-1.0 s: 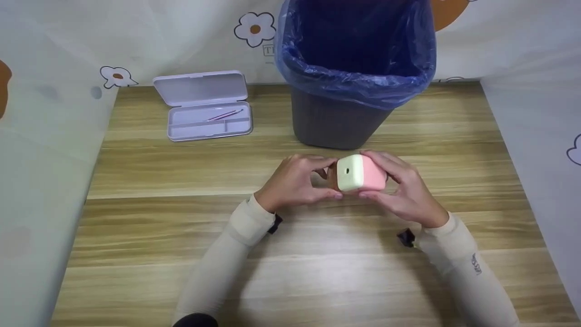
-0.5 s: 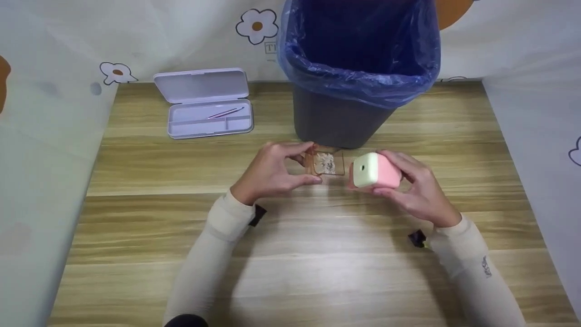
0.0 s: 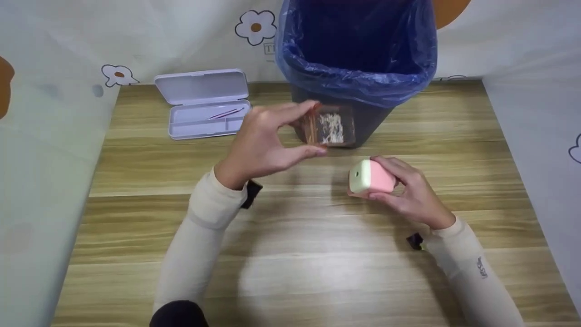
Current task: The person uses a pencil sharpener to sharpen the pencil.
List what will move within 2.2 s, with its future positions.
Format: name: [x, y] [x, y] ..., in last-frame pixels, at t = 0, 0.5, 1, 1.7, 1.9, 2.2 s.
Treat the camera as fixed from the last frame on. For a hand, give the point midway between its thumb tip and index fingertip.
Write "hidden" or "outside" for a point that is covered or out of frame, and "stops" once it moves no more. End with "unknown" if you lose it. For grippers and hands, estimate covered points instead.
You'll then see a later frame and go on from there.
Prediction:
transparent orange shavings drawer: [330, 126] [328, 37] [324, 15] [341, 7] [341, 7] hidden
left hand: [320, 133] [320, 47] [322, 11] outside outside unknown

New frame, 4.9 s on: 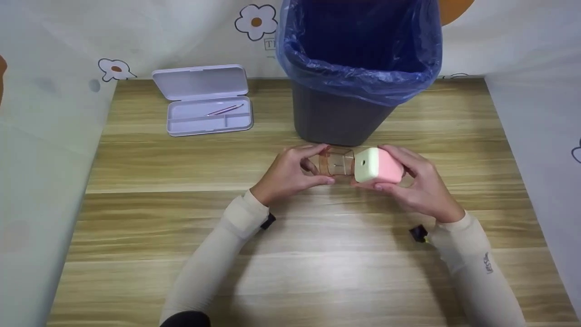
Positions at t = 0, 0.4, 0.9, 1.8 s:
pink and cream pencil sharpener: [378, 167] [374, 167] [371, 169] [363, 173]
transparent orange shavings drawer: [337, 163] [338, 165] [340, 170] [342, 178]
left hand: [328, 167] [331, 168] [337, 174] [345, 184]
right hand: [374, 170] [371, 171] [368, 170] [356, 175]

